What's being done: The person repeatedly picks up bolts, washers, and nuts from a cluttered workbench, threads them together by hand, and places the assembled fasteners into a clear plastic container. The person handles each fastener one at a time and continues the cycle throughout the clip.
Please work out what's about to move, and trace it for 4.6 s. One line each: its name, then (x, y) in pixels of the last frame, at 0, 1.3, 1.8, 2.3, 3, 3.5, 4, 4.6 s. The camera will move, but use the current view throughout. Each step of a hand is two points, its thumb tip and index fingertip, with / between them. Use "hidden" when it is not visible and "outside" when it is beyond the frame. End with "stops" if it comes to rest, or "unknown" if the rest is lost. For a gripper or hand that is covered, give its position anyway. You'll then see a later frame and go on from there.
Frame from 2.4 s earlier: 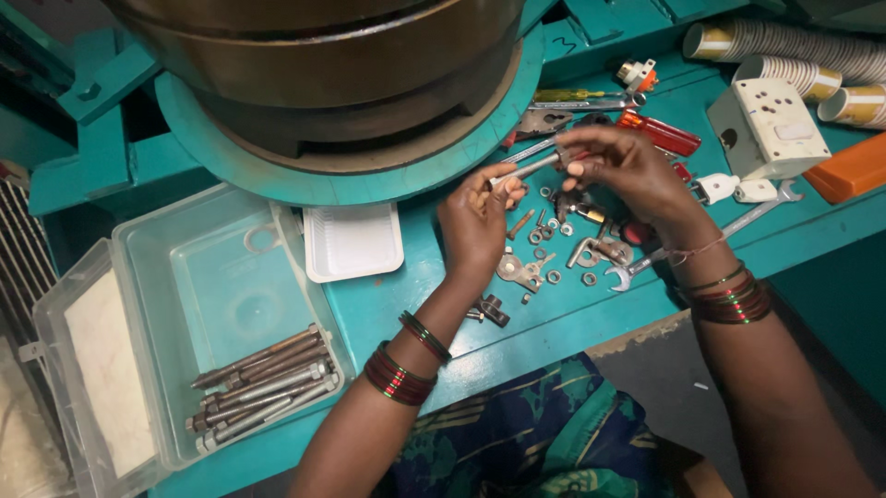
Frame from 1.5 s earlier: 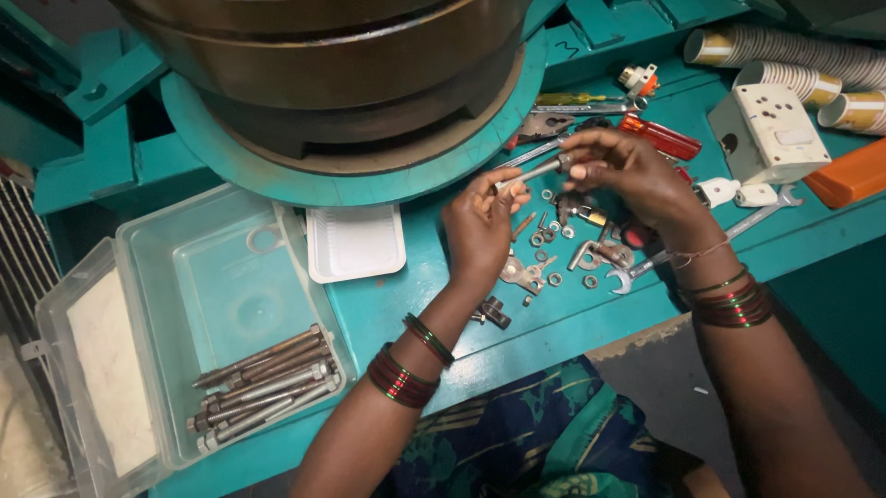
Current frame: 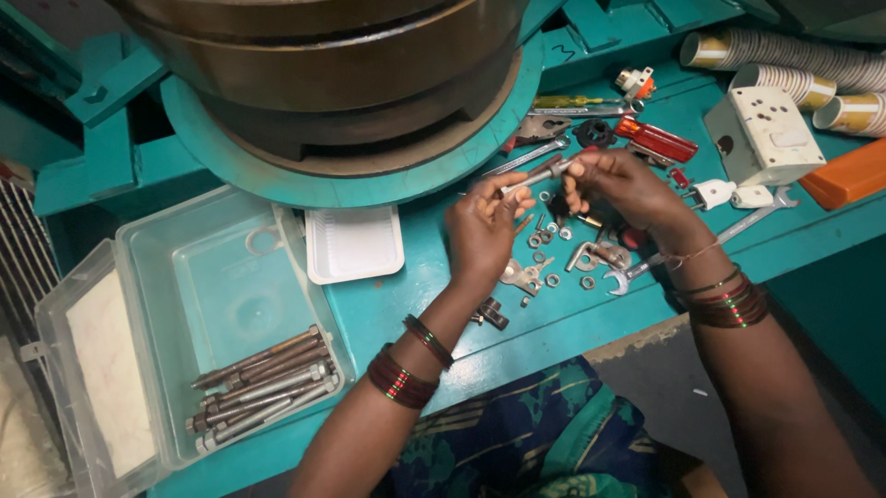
long silver bolt: (534, 178) (541, 185) (544, 180) (545, 179) (546, 196) stops
steel hex nut: (558, 169) (551, 182) (551, 177) (546, 178) (535, 202) stops
left hand: (518, 195)/(524, 175) (521, 199)/(530, 180) (521, 197)/(531, 177) (524, 201)/(531, 178) (547, 214)/(519, 168) (534, 204)/(519, 167) (535, 198)/(518, 158) (555, 213)/(527, 169)
right hand: (572, 165)/(562, 187) (566, 183)/(554, 187) (562, 182)/(552, 194) (567, 179)/(569, 205) (560, 195)/(550, 190) (565, 193)/(559, 191) (568, 193)/(561, 188) (572, 188)/(568, 185)

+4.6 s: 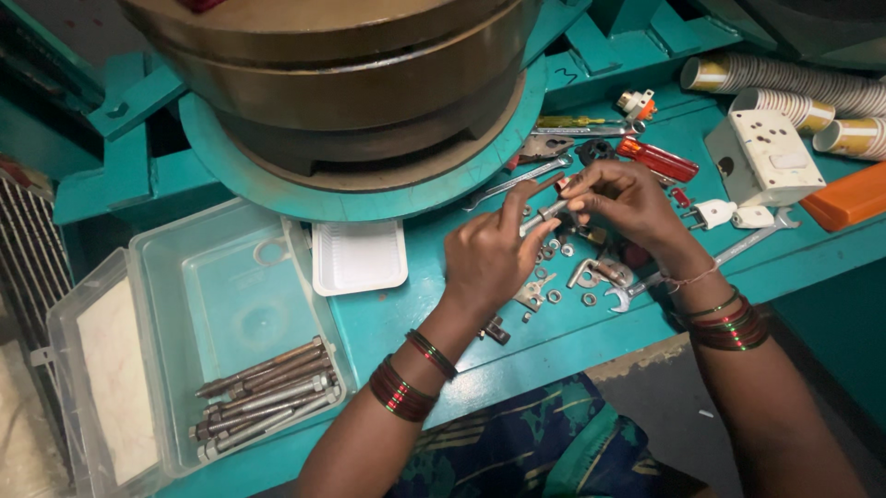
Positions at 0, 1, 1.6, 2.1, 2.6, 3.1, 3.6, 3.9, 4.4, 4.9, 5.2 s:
steel hex nut: (544, 214) (542, 218) (539, 218) (539, 226) (536, 223) (537, 220) (534, 225) (533, 229) (539, 226) hidden hidden
left hand: (558, 227)/(531, 183) (543, 213)/(527, 176) (556, 228)/(535, 183) (539, 218)/(534, 176) (532, 211)/(531, 171) (548, 219)/(536, 172) (560, 230)/(538, 172) (531, 212)/(532, 169) (546, 221)/(540, 175) (557, 231)/(556, 189) (568, 227)/(565, 195)
right hand: (575, 202)/(571, 199) (576, 204)/(572, 200) (579, 201)/(574, 199) (580, 201)/(577, 198) (583, 198)/(582, 199) (584, 195)/(583, 197) (585, 192)/(583, 196) (585, 196)/(583, 200) (582, 196)/(581, 198) (573, 214)/(564, 197) (572, 225)/(563, 213)

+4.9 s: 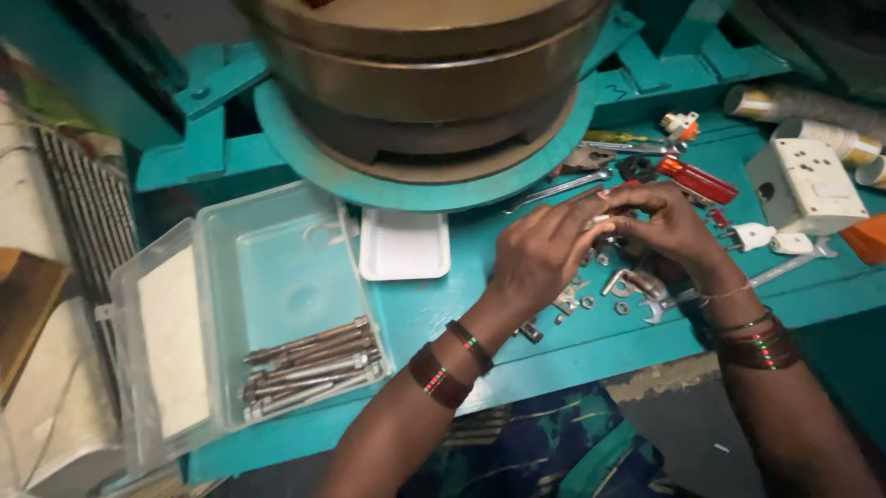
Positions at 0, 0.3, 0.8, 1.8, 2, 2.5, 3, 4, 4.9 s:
long silver bolt: (595, 221) hidden hidden hidden (284, 410) (277, 402) (269, 393) (297, 398) (317, 387)
left hand: (600, 237)/(604, 196) (612, 233)/(614, 201) (527, 232)/(511, 196) (226, 424)/(217, 402) (230, 423)/(222, 401) (229, 424)/(217, 402) (236, 421)/(223, 403) (235, 421)/(222, 402) (280, 399)/(270, 382)
right hand: (612, 225)/(605, 208) (610, 236)/(601, 223) (531, 254)/(536, 248) (319, 396)/(271, 387) (324, 393)/(284, 400) (295, 415)/(259, 421) (292, 375)/(266, 371) (340, 392)/(321, 387) (489, 284)/(479, 265)

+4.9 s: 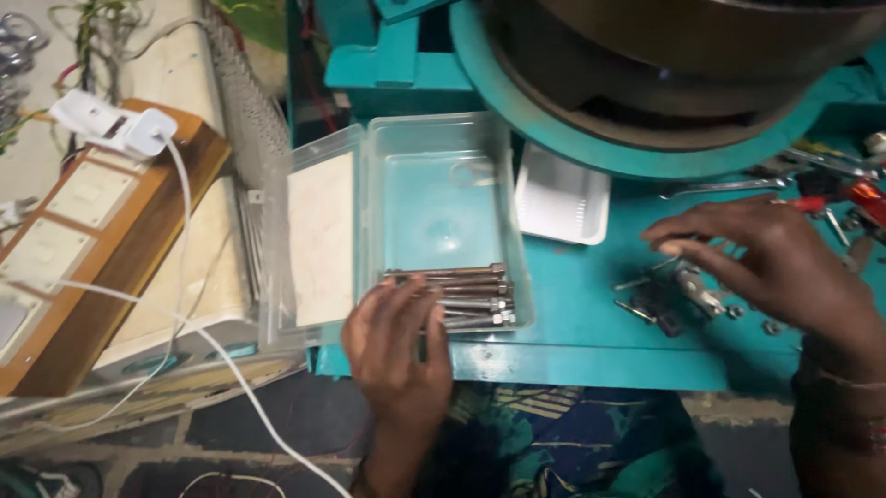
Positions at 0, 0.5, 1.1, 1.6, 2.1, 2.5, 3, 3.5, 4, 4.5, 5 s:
long rusty bolt: (738, 200) (738, 200) (738, 200) (738, 200) (738, 200) (738, 200) (738, 200) (738, 200) (741, 202) (727, 204) (715, 189)
steel hex nut: (734, 311) (734, 311) (734, 311) (734, 311) (734, 311) (734, 311) (734, 311) (734, 311) (734, 311) (742, 302) (778, 290)
left hand: (438, 309)/(435, 291) (688, 325)/(692, 308) (730, 242)/(733, 238) (706, 231)/(709, 227) (698, 219)/(702, 212) (688, 214)/(687, 211) (669, 206)/(667, 212) (715, 210)/(717, 193) (709, 226)/(724, 209) (706, 222)/(693, 208) (729, 201)/(720, 189)
right hand: (663, 258)/(651, 236) (824, 267)/(818, 252) (827, 262)/(828, 254) (818, 267)/(819, 253) (820, 266)/(819, 252) (818, 266)/(820, 251) (816, 267)/(815, 254) (793, 273)/(797, 261) (726, 323)/(744, 294) (735, 313)/(746, 293) (828, 271)/(847, 254)

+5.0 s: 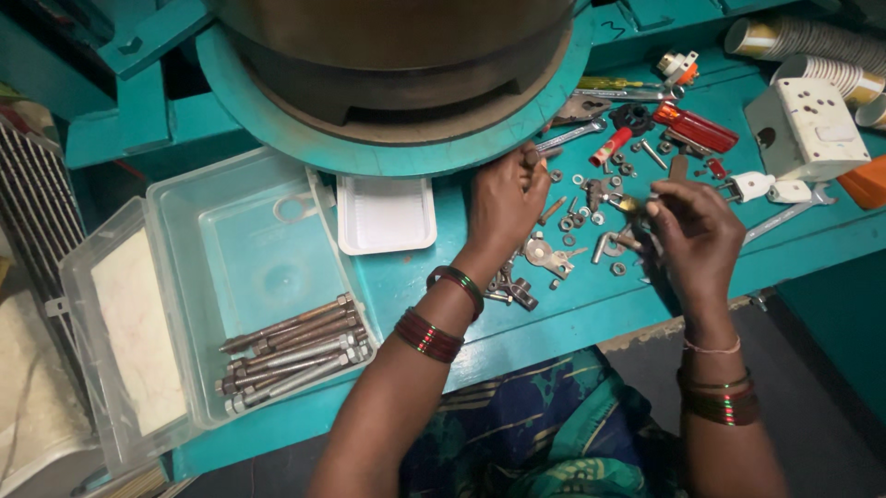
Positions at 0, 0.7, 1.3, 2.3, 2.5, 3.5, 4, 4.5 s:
long rusty bolt: (543, 154) (614, 201) (623, 199) (623, 195) (621, 173) (569, 142) (572, 139) (575, 146)
steel hex nut: (613, 236) (649, 206) (663, 202) (663, 198) (657, 167) (602, 128) (603, 123) (605, 132)
left hand: (546, 166)/(538, 156) (575, 187)/(577, 183) (591, 188)/(597, 181) (601, 203)/(609, 180) (587, 187)/(595, 158) (544, 164)/(543, 145) (541, 165)/(542, 145) (546, 173)/(550, 154)
right hand: (646, 205)/(655, 186) (644, 219)/(650, 195) (660, 213)/(666, 190) (661, 203)/(661, 182) (661, 175)/(658, 153) (610, 133)/(601, 124) (622, 122)/(614, 111) (643, 114)/(618, 147)

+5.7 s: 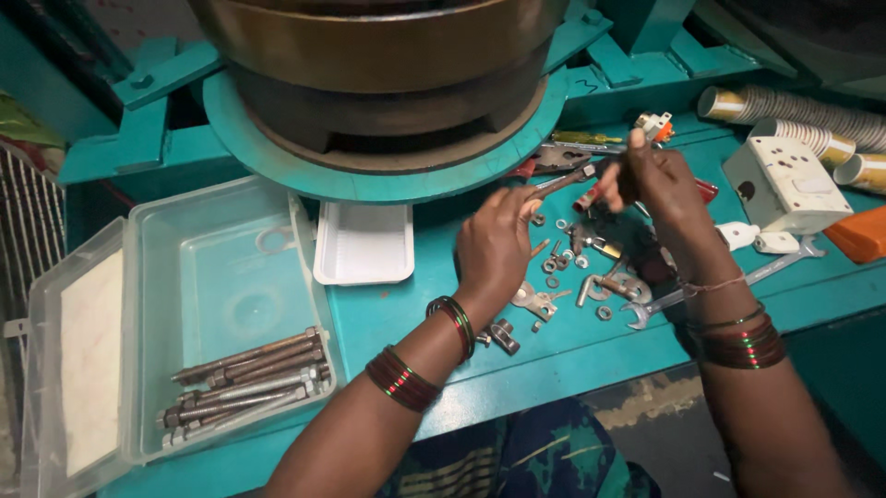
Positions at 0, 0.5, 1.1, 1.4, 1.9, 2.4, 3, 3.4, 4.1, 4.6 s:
right hand: (615, 162)/(600, 170) (618, 144)/(594, 183) (615, 158)/(599, 179) (602, 166)/(594, 184) (599, 173)/(585, 177) (596, 171)/(576, 170) (595, 171)/(577, 168) (597, 170)/(582, 169) (595, 180)/(586, 157) (593, 188)/(588, 163)

